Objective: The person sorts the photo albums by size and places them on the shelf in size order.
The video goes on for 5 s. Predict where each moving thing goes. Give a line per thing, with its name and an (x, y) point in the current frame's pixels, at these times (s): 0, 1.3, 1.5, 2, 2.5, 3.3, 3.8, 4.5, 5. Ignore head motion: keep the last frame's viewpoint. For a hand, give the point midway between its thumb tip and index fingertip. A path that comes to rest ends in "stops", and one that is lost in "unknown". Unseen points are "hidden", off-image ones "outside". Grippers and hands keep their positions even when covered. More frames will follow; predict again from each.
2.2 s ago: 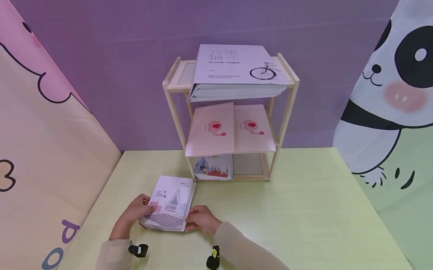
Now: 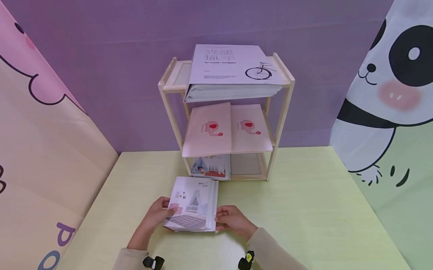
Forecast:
small white photo album with tent illustration: (192, 204) (212, 203) (216, 203) (220, 200) (224, 197) (230, 191) (232, 184) (233, 176) (234, 171)
left hand: (170, 205) (189, 204) (192, 204) (197, 200) (201, 198) (206, 191) (208, 185) (210, 177) (210, 172)
right hand: (208, 216) (228, 215) (231, 215) (235, 212) (240, 210) (245, 202) (247, 195) (248, 187) (249, 180)

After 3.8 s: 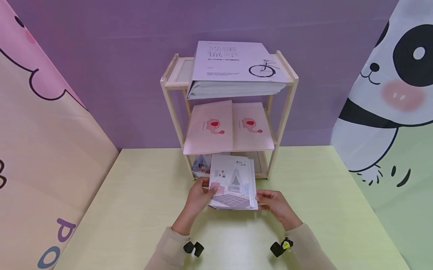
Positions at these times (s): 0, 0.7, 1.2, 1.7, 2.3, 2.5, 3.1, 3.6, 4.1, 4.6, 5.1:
small white photo album with tent illustration: (233, 182) (234, 175) (235, 169) (236, 168) (237, 166) (237, 166) (239, 164) stops
left hand: (209, 183) (210, 175) (211, 170) (212, 165) (213, 161) (214, 160) (216, 156) (218, 154) (220, 153) stops
right hand: (248, 194) (249, 186) (250, 178) (250, 175) (251, 170) (250, 169) (252, 167) (251, 164) (252, 166) (253, 166) (250, 163)

